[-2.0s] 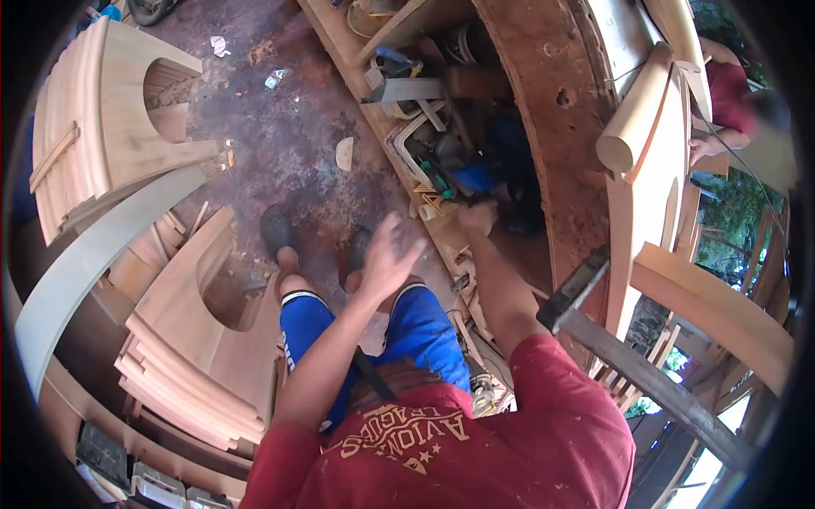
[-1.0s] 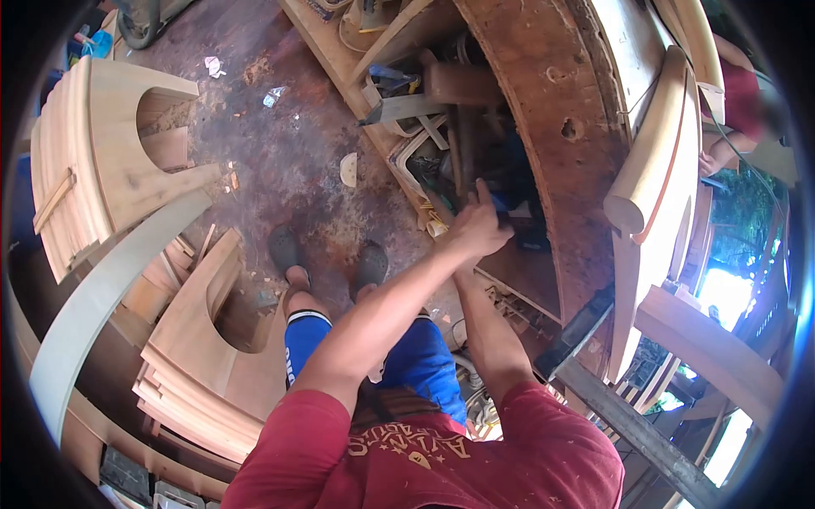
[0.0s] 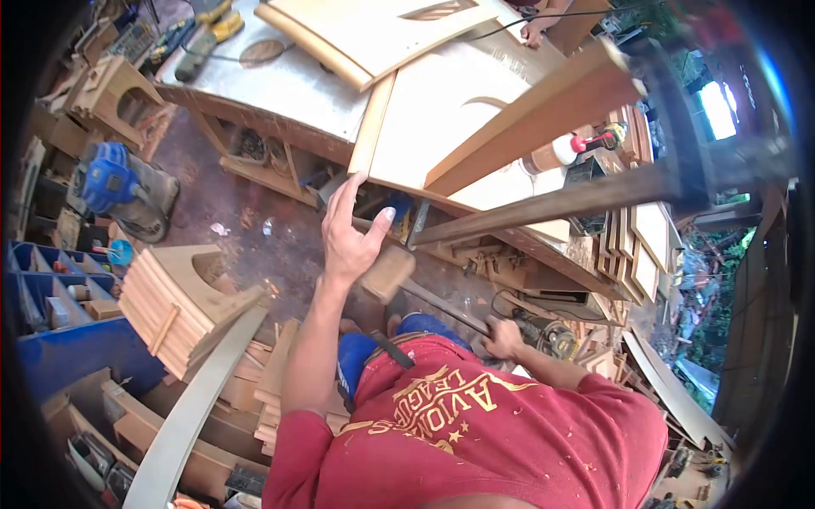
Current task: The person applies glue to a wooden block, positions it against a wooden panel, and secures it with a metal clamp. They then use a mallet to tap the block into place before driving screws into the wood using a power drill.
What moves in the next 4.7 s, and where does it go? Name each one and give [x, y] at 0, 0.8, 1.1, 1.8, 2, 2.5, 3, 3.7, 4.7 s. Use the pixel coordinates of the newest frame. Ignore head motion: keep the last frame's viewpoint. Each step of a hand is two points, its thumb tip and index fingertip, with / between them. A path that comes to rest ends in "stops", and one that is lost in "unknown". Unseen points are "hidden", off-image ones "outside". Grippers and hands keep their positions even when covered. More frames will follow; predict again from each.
wooden mallet: [410, 286] [516, 262] [504, 234] [494, 220] [493, 224] [492, 230] [496, 222] [545, 249] [618, 184]
long wooden block: [535, 117] [493, 103] [505, 109] [530, 115] [528, 117] [526, 120] [528, 117] [522, 111] [531, 115]
left hand: [384, 210]/[362, 173] [491, 159]/[485, 138] [501, 170]/[487, 135] [507, 167]/[492, 123] [494, 157]/[493, 125] [491, 160]/[490, 127] [501, 167]/[483, 125] [497, 163]/[485, 140] [756, 221]/[562, 1]
right hand: [484, 339]/[488, 328] [509, 355]/[515, 325] [483, 322]/[503, 289] [480, 310]/[502, 275] [481, 310]/[500, 274] [474, 311]/[493, 278] [480, 304]/[500, 271] [515, 329]/[536, 305] [608, 225]/[613, 214]

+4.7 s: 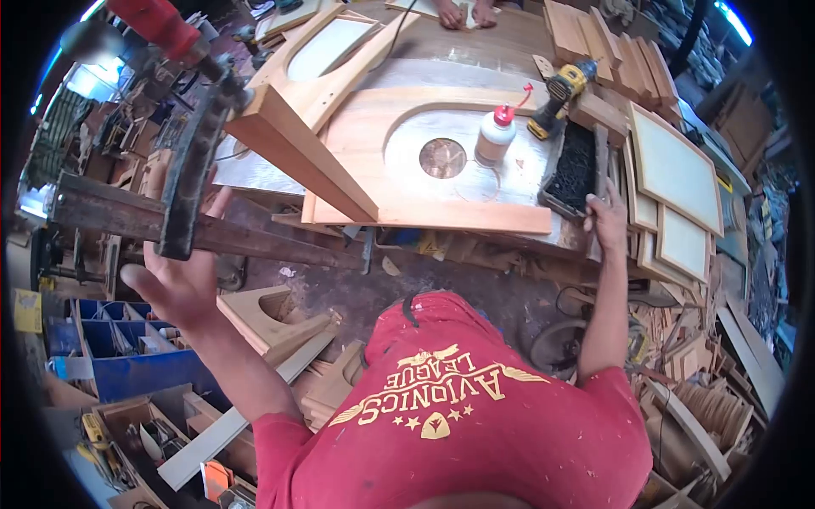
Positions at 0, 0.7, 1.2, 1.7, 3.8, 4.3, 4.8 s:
wooden mallet: [601, 137] [581, 144] [517, 166] stops
metal bar clamp with red handle: [210, 234] [210, 234] [207, 234] [205, 234] hidden hidden [174, 247]
left hand: [117, 274]/[160, 167] [210, 124]/[219, 78] unknown
right hand: [589, 197]/[604, 179] [344, 42]/outside unknown

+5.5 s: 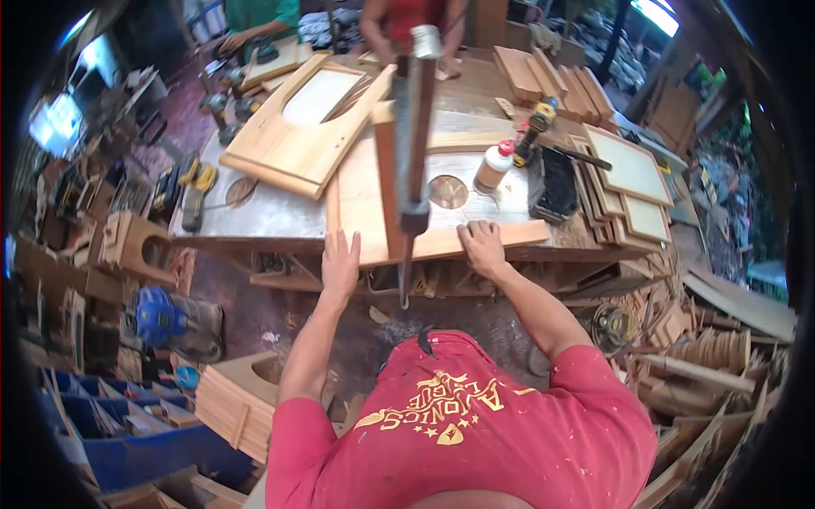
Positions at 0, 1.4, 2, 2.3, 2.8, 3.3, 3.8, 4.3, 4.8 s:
metal bar clamp with red handle: [411, 191] [398, 110] [394, 89] [395, 94] [331, 149] [272, 382] [259, 275] [362, 209] [429, 181]
long wooden block: [387, 178] [374, 97] [373, 82] [374, 88] [348, 121] [336, 253] [343, 202] [405, 167] [405, 167]
wooden panel with arched cutout: [369, 197] [382, 179] [372, 170] [378, 171] [433, 193] [402, 197] [400, 177] [386, 180] [386, 180]
left hand: [349, 257]/[355, 233] [327, 196]/[326, 175] [323, 166]/[321, 138] [325, 179]/[325, 147] [350, 275]/[364, 243] [370, 290]/[376, 270] [361, 259]/[367, 236] [386, 256]/[361, 214] [442, 214]/[421, 175]
right hand: [469, 244]/[464, 231] [509, 155]/[484, 130] [499, 132]/[479, 107] [505, 140]/[482, 116] [509, 230]/[492, 212] [481, 253]/[468, 239] [474, 240]/[461, 221] [492, 140]/[498, 100] outside

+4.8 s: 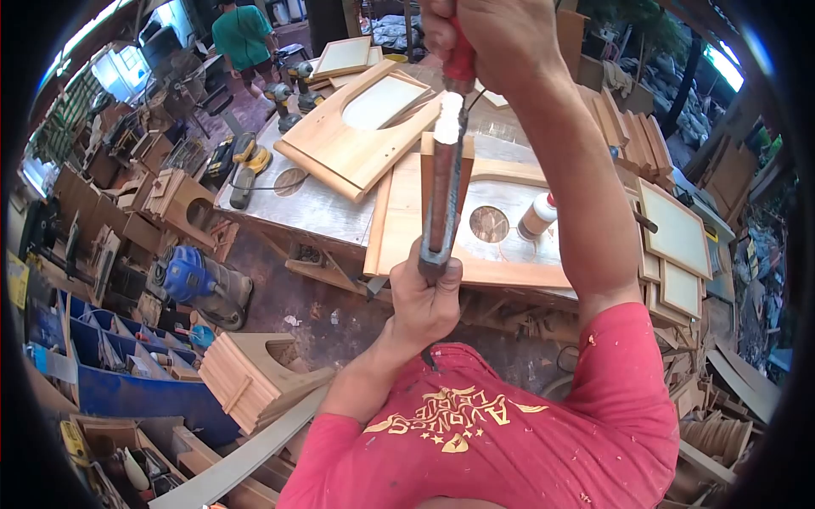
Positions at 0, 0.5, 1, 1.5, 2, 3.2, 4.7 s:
metal bar clamp with red handle: [439, 229] [440, 217] [429, 223] [463, 217] [483, 213] [520, 268] [522, 263]

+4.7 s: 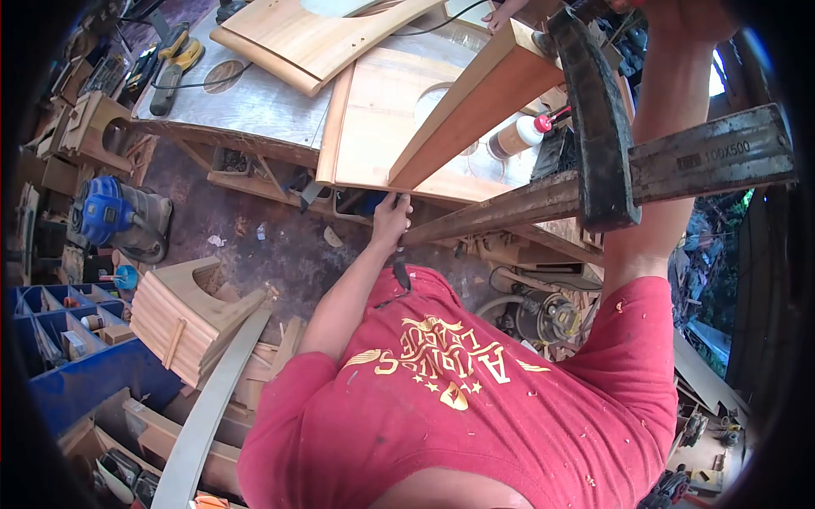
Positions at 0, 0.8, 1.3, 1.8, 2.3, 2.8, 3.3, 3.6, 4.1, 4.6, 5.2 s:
metal bar clamp with red handle: [567, 193] [580, 212] [582, 215] [585, 220] [586, 231] [594, 219] [593, 238] [570, 204] [590, 221] [581, 224] [476, 143]
left hand: [407, 196]/[407, 187] [395, 189]/[401, 193] [397, 188]/[402, 191] [404, 190]/[404, 191] [396, 188]/[404, 190] [398, 190]/[406, 192] [411, 194]/[408, 195] [397, 192]/[403, 183] [417, 214]/[412, 201] [412, 215]/[408, 208] [445, 223]/[439, 225]

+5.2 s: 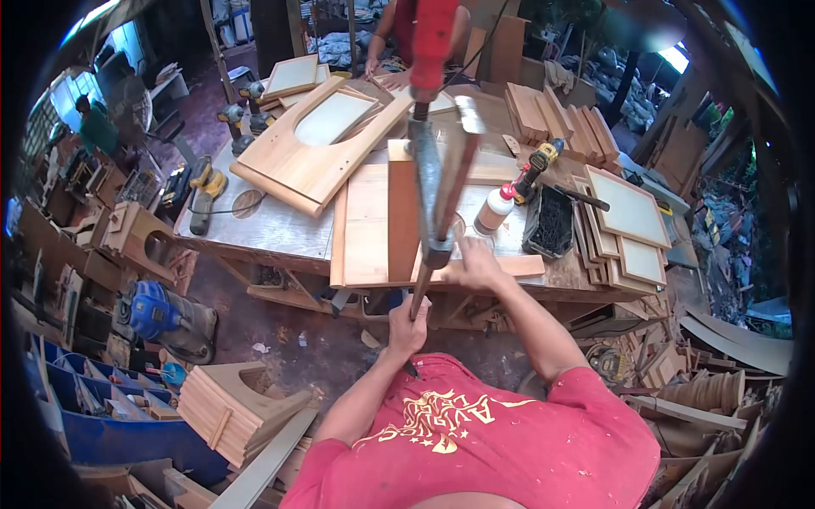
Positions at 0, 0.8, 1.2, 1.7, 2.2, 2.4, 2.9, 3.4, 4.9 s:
metal bar clamp with red handle: [438, 229] [423, 163] [398, 83] [382, 50] [383, 44] [385, 45] [383, 52] [386, 58] [402, 56]
long wooden block: [402, 214] [407, 112] [390, 80] [366, 73] [375, 69] [373, 71] [370, 78] [378, 72] [362, 70]
wooden panel with arched cutout: [382, 223] [424, 240] [391, 194] [382, 170] [387, 161] [382, 164] [377, 175] [389, 178] [384, 167]
left hand: [426, 299]/[425, 303] [487, 132]/[478, 156] [397, 100]/[379, 112] [368, 137]/[348, 124] [379, 141]/[375, 109] [376, 145]/[383, 116] [389, 161]/[383, 143] [386, 155]/[384, 125] [338, 143]/[350, 130]
right hand: [452, 270]/[460, 228] [520, 246]/[496, 228] [499, 170]/[479, 147] [471, 132]/[454, 104] [503, 170]/[509, 146] [554, 220]/[555, 216] [551, 210]/[552, 211] [553, 216]/[548, 217] [469, 98]/[469, 93]

